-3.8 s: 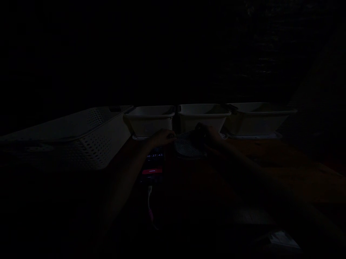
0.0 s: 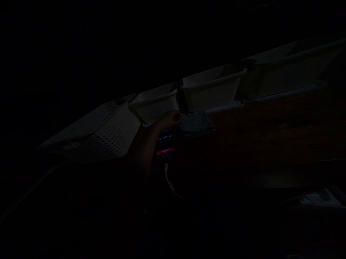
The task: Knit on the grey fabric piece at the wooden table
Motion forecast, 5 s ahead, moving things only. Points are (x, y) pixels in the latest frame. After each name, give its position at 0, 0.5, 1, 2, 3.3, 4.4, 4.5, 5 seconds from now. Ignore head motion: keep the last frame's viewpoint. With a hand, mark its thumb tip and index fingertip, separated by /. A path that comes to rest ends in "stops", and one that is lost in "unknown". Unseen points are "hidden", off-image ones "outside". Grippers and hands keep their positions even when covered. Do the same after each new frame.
grey knitted fabric piece: (196, 123) (196, 123) (196, 123) (195, 126) (191, 121) (192, 115) (194, 114) (190, 117)
left hand: (184, 122)/(183, 118) (184, 121)/(183, 118) (184, 120)/(185, 117) (187, 115)/(189, 115) (185, 107)/(186, 111) (183, 104)/(182, 111) (184, 104)/(182, 111) (186, 104)/(185, 107)

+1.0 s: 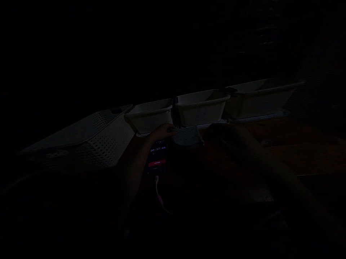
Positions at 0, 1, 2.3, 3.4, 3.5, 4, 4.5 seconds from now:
grey knitted fabric piece: (188, 137) (186, 140) (183, 135) (185, 129) (186, 129) (182, 131) (183, 127)
left hand: (177, 134)/(178, 130) (180, 129)/(182, 129) (179, 122)/(180, 125) (176, 119)/(175, 125) (177, 120)/(176, 125) (180, 120)/(178, 122) (176, 119)/(175, 118)

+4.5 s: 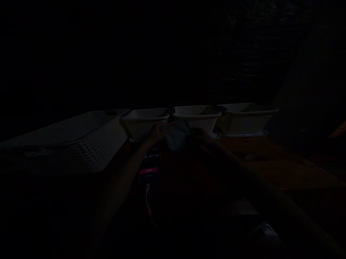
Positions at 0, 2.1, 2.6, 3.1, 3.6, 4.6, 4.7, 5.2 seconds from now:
grey knitted fabric piece: (178, 136) (181, 140) (183, 141) (184, 143) (180, 151) (182, 149) (183, 145) (186, 141)
left hand: (172, 128)/(171, 127) (173, 129)/(174, 130) (173, 130)/(174, 131) (174, 130)/(176, 130) (181, 136)/(182, 136) (179, 137)/(178, 140) (177, 136)/(177, 139) (174, 133)/(175, 134)
right hand: (188, 136)/(187, 132) (189, 129)/(191, 133) (189, 130)/(193, 133) (190, 128)/(189, 129) (184, 140)/(181, 137) (186, 130)/(186, 132) (189, 128)/(188, 131) (194, 126)/(192, 127)

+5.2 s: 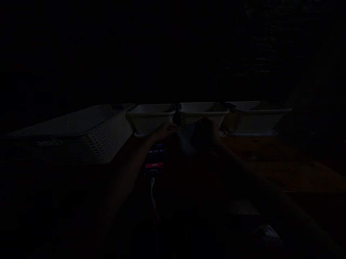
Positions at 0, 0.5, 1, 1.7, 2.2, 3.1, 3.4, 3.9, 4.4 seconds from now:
grey knitted fabric piece: (191, 137) (192, 135) (186, 133) (181, 136) (186, 132) (186, 131) (192, 124) (191, 124) (189, 125)
left hand: (179, 129)/(180, 130) (179, 128)/(179, 129) (178, 124)/(180, 125) (178, 124)/(178, 118) (179, 126)/(180, 128) (179, 123)/(180, 121) (181, 132)/(184, 123) (179, 134)/(182, 128) unknown
right hand: (200, 123)/(198, 124) (201, 121)/(199, 122) (196, 124)/(197, 123) (190, 130)/(190, 132) (194, 124)/(194, 127) (191, 128)/(190, 128) (199, 122)/(198, 122) (197, 121)/(196, 123) (196, 123)/(193, 125)

